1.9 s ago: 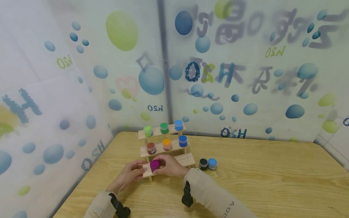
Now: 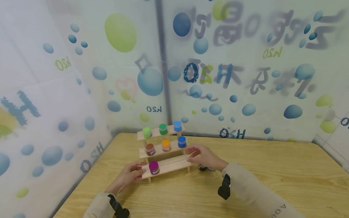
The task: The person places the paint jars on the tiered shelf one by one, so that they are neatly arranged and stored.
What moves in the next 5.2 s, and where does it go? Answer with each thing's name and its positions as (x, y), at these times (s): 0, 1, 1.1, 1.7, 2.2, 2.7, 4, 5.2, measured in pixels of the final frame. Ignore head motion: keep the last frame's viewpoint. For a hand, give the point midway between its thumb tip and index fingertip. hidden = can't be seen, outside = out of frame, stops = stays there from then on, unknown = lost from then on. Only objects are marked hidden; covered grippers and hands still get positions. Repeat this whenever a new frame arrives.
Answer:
light blue paint jar: (211, 165) (211, 165) (211, 165) (211, 164) (211, 164) (211, 164) (218, 156) (183, 160)
right hand: (183, 154) (207, 156) (207, 158) (205, 163) (205, 164) (205, 164) (212, 156) (177, 160)

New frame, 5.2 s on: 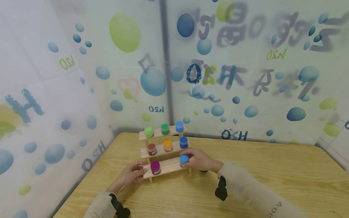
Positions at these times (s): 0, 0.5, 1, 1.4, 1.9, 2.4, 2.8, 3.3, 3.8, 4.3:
light blue paint jar: (184, 160) (176, 162) (171, 165) stops
right hand: (179, 160) (169, 163) (165, 165) (165, 165) (165, 165) (165, 165) (166, 165) (172, 164) (192, 159) (203, 155)

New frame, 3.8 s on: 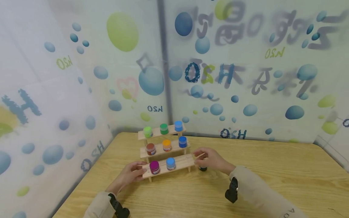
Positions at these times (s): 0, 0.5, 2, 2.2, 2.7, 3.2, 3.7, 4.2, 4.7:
black paint jar: (203, 168) (203, 168) (202, 164) (202, 164) (203, 164) (203, 159) (195, 155) (188, 158) (186, 159)
right hand: (191, 158) (202, 154) (197, 164) (197, 164) (198, 164) (197, 159) (189, 155) (181, 158) (180, 159)

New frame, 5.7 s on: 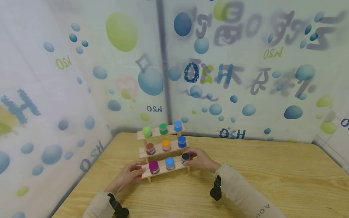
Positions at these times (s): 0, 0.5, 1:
right hand: (180, 159) (183, 157) (199, 158)

